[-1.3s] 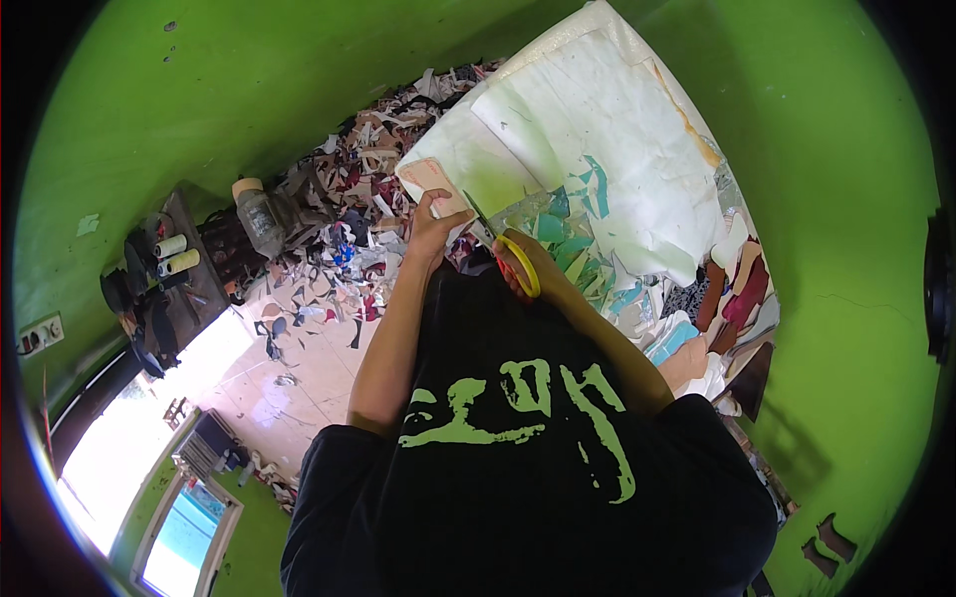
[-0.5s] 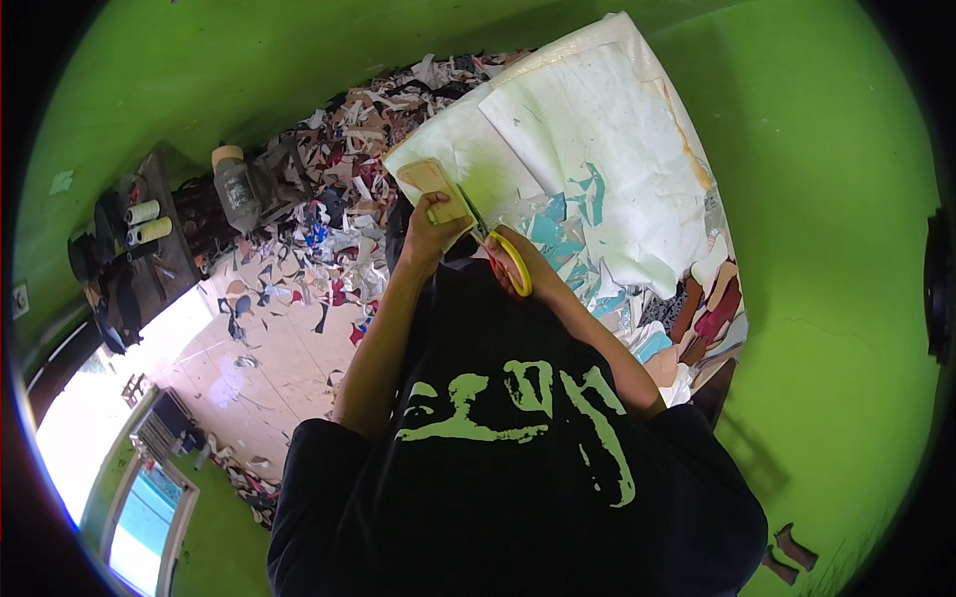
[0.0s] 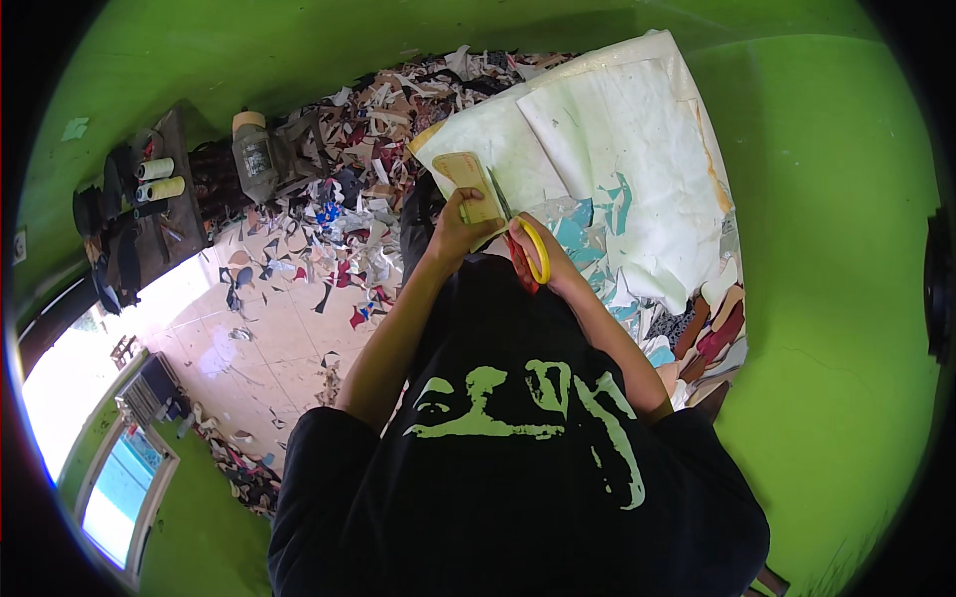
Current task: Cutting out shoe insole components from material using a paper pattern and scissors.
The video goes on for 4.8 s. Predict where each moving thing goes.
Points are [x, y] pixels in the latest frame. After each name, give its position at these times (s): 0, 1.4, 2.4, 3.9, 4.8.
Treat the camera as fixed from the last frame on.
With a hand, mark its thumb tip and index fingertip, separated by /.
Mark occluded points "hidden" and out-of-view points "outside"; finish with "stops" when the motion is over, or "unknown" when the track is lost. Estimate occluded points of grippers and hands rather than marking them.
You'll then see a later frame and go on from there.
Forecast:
scissors with red and yellow handles: [514, 230] [512, 182] [616, 215] [515, 234] [512, 226]
pink insole pattern: [468, 185] [479, 190] [555, 193] [569, 169] [569, 169]
white piece of material: [490, 157] [477, 151] [497, 158] [506, 146] [491, 142]
left hand: [499, 223]/[481, 199] [514, 233]/[494, 206] [485, 181]/[461, 153] [511, 181]/[499, 169] [503, 173]/[492, 163]
right hand: [513, 219]/[514, 243] [513, 163]/[510, 193] [589, 229]/[609, 224] [524, 230]/[506, 244] [521, 219]/[502, 238]

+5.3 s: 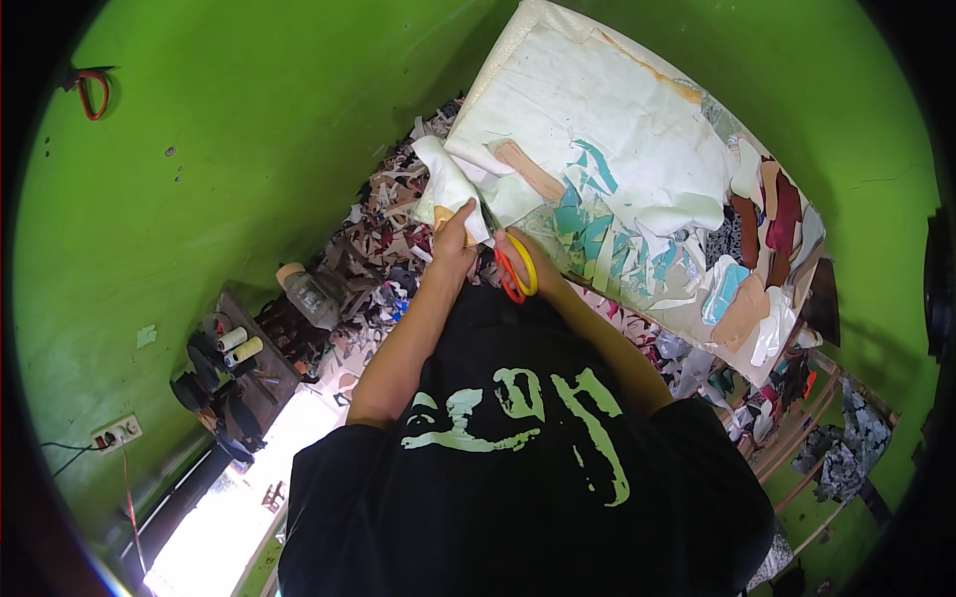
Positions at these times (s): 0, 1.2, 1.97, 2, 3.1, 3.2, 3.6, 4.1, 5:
scissors with red and yellow handles: [502, 243] [571, 217] [639, 228] stops
pink insole pattern: [529, 172] [529, 172] [518, 167] [517, 168] [582, 230] [575, 225] [579, 198] [592, 169] [594, 169]
white piece of material: [451, 187] [451, 186] [477, 195] [477, 196] [498, 196] [505, 191] [549, 199] [567, 174] [584, 162]
left hand: [473, 200]/[469, 194] [460, 199]/[459, 188] [459, 206]/[436, 180] [469, 209]/[444, 180] [492, 168]/[508, 167] [496, 162]/[516, 167] [531, 140]/[573, 175] [543, 123]/[579, 154] [537, 141]/[572, 147]
right hand: [496, 230]/[500, 255] [566, 215]/[584, 212] [539, 196]/[545, 174] [537, 194]/[543, 173] [603, 243]/[599, 246] [598, 234]/[595, 236] [602, 205]/[597, 197] [616, 179]/[610, 175] [632, 175]/[661, 153]

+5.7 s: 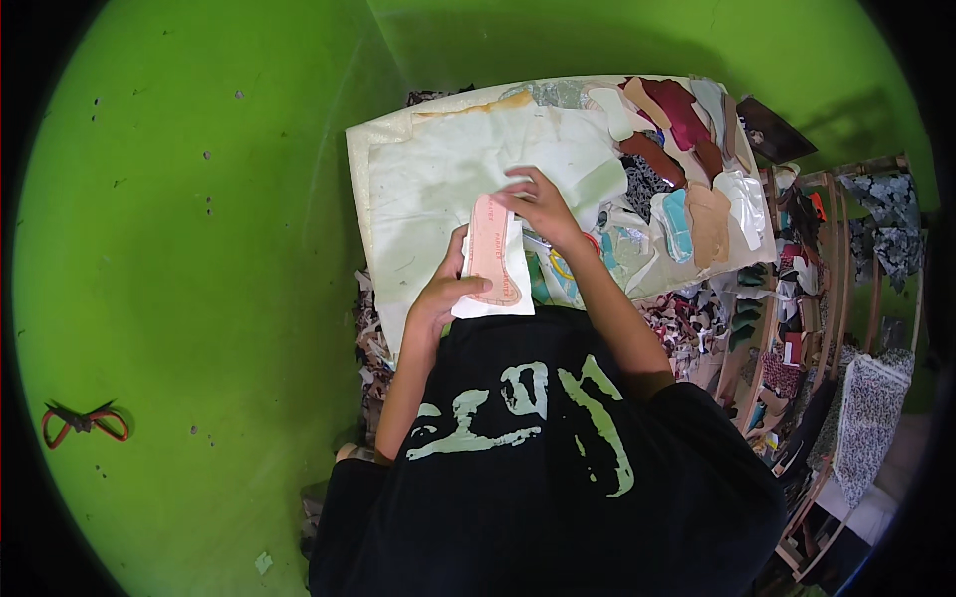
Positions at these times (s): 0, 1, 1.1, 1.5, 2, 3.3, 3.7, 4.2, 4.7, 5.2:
scissors with red and yellow handles: [565, 251] [526, 265] [517, 271] [519, 280] [526, 284] [537, 298] [543, 307] [538, 307] [533, 300] [530, 290]
pink insole pattern: [488, 249] [402, 224] [405, 222] [405, 227] [418, 224] [429, 217] [439, 219] [441, 218] [454, 221] [472, 231]
white piece of material: [499, 266] [407, 219] [410, 216] [411, 220] [422, 218] [434, 208] [444, 207] [448, 211] [468, 223] [484, 234]
left hand: [489, 290]/[484, 227] [443, 241]/[361, 213] [443, 240]/[356, 217] [449, 242]/[356, 224] [454, 249]/[366, 205] [450, 253]/[388, 181] [458, 257]/[407, 174] [463, 262]/[409, 177] [477, 268]/[428, 190] [489, 278]/[448, 202]
right hand: [502, 200]/[510, 179] [544, 286]/[517, 268] [533, 295]/[511, 275] [535, 297]/[517, 294] [533, 304]/[536, 299] [546, 324]/[547, 310] [549, 345]/[555, 320] [535, 344]/[551, 311] [519, 329]/[541, 301] [510, 311]/[534, 288]

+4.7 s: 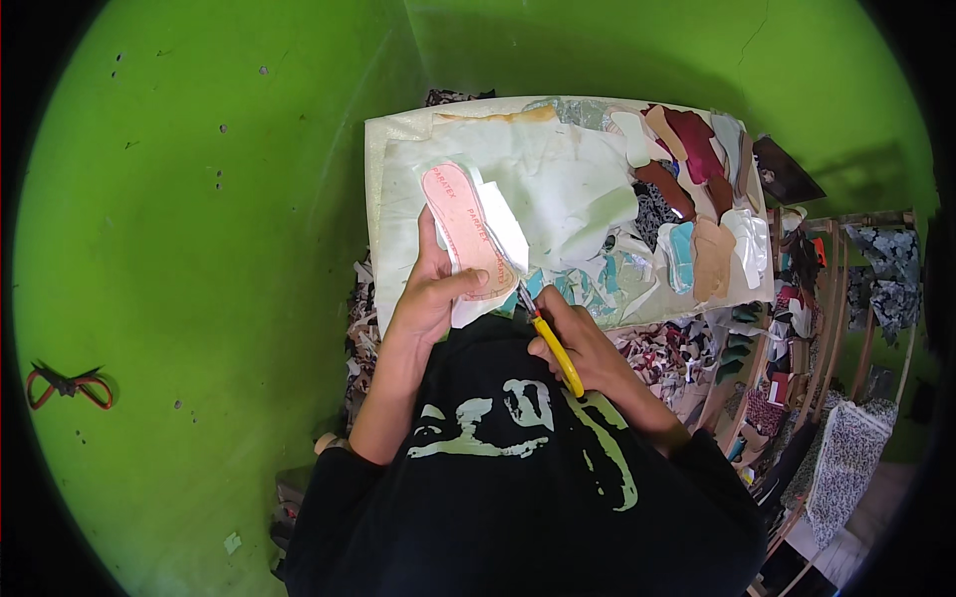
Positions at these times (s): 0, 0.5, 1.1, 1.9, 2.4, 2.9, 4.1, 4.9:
scissors with red and yellow handles: [536, 318] [534, 307] [536, 304] [562, 274] [536, 296] [529, 305] [520, 305] [533, 297]
pink insole pattern: [468, 231] [484, 243] [489, 250] [473, 247] [467, 277] [452, 283] [475, 291] [477, 295]
white piece of material: [481, 234] [495, 248] [492, 261] [470, 255] [460, 271] [446, 263] [455, 219] [467, 219]
left hand: [486, 281]/[444, 196] [497, 292]/[462, 210] [501, 300]/[472, 220] [495, 292]/[451, 218] [448, 240]/[433, 217] [435, 231]/[441, 225] [469, 242]/[457, 219] [484, 247]/[479, 222]
right hand: [520, 346]/[544, 320] [514, 327]/[538, 306] [514, 318]/[536, 302] [536, 308]/[534, 278] [511, 318]/[514, 294] [510, 336]/[517, 311] [500, 346]/[513, 298] [515, 336]/[531, 297]

